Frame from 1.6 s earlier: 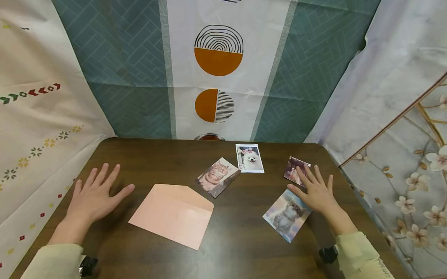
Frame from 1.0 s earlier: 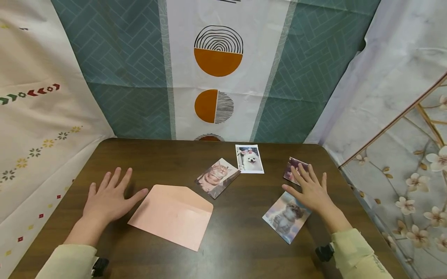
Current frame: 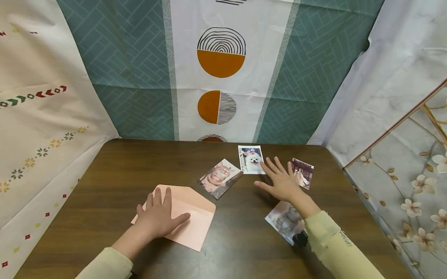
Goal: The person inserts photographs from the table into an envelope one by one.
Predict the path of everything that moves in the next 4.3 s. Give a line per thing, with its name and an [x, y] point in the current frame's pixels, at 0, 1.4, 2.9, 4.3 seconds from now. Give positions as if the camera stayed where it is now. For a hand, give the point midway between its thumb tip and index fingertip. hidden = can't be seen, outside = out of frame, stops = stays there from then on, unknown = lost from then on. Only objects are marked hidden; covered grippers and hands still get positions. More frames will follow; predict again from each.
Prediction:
pink envelope: [176, 216] [170, 203] [168, 191] [169, 186]
orange cat photo: [221, 179] [219, 179] [224, 198] [223, 196]
left hand: [176, 201] [175, 197] [171, 189] [174, 185]
right hand: [257, 173] [224, 178] [227, 195] [234, 179]

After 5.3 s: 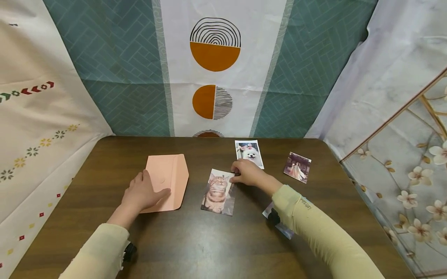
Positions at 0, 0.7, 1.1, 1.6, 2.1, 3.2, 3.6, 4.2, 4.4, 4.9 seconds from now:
pink envelope: [166, 182] [164, 182] [164, 181] [163, 181] [162, 180] [163, 177] [164, 172] [168, 168] [170, 167] [175, 167]
orange cat photo: [219, 192] [219, 192] [219, 193] [218, 192] [219, 193] [220, 193] [220, 193] [221, 193] [219, 188] [214, 172]
left hand: [154, 181] [153, 186] [150, 187] [150, 189] [148, 190] [149, 184] [151, 180] [156, 176] [156, 174] [162, 173]
right hand: [230, 177] [230, 178] [230, 178] [230, 178] [230, 179] [229, 178] [228, 178] [227, 172] [225, 167] [221, 152]

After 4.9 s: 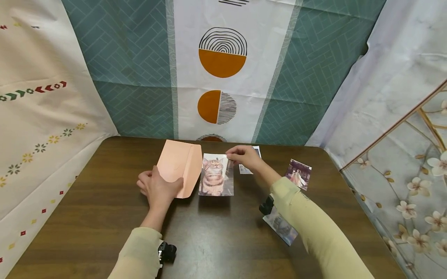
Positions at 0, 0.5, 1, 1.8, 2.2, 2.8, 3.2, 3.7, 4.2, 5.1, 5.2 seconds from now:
pink envelope: [179, 168] [182, 168] [186, 168] [188, 167] [189, 167] [188, 166] [188, 166] [191, 165] stops
orange cat photo: [217, 174] [210, 173] [208, 170] [203, 168] [202, 168] [200, 167] stops
left hand: [166, 173] [171, 173] [176, 175] [178, 173] [181, 172] [179, 171] [178, 171] [181, 171] stops
right hand: [224, 156] [217, 154] [215, 152] [208, 150] [204, 150] [201, 147] [204, 149] [203, 149] [202, 149] [207, 147] [210, 145]

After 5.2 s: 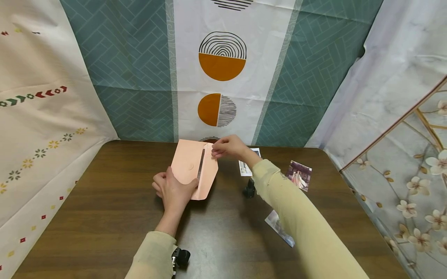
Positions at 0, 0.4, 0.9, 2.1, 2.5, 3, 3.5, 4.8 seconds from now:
white dog photo: [250, 162] [250, 162] [250, 162] [252, 162] [251, 165] [252, 176] stops
right hand: [211, 148] [228, 144] [246, 145] [254, 151] [254, 154] [253, 161] [254, 159] [254, 165]

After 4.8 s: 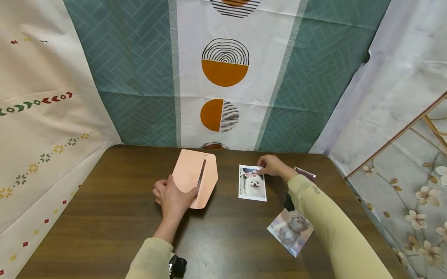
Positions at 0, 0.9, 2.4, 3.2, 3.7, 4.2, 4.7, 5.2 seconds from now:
white dog photo: [252, 183] [252, 179] [226, 177] [224, 180] [225, 179] [224, 177] [226, 178] [221, 175]
right hand: [256, 170] [258, 162] [233, 160] [229, 163] [229, 162] [229, 159] stops

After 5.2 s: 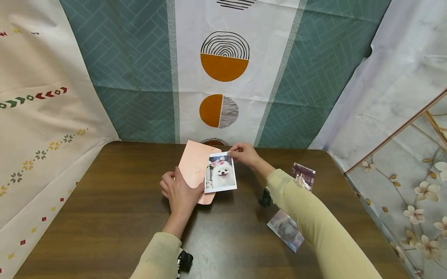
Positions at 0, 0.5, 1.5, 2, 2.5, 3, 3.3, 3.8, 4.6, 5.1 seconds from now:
white dog photo: [221, 172] [219, 172] [214, 178] [213, 175] [213, 174] [212, 171] [210, 171] [212, 172] [209, 170] [209, 169]
right hand: [226, 155] [224, 153] [221, 158] [216, 157] [214, 155] [213, 159] [212, 158] [216, 157] [248, 165] [270, 178]

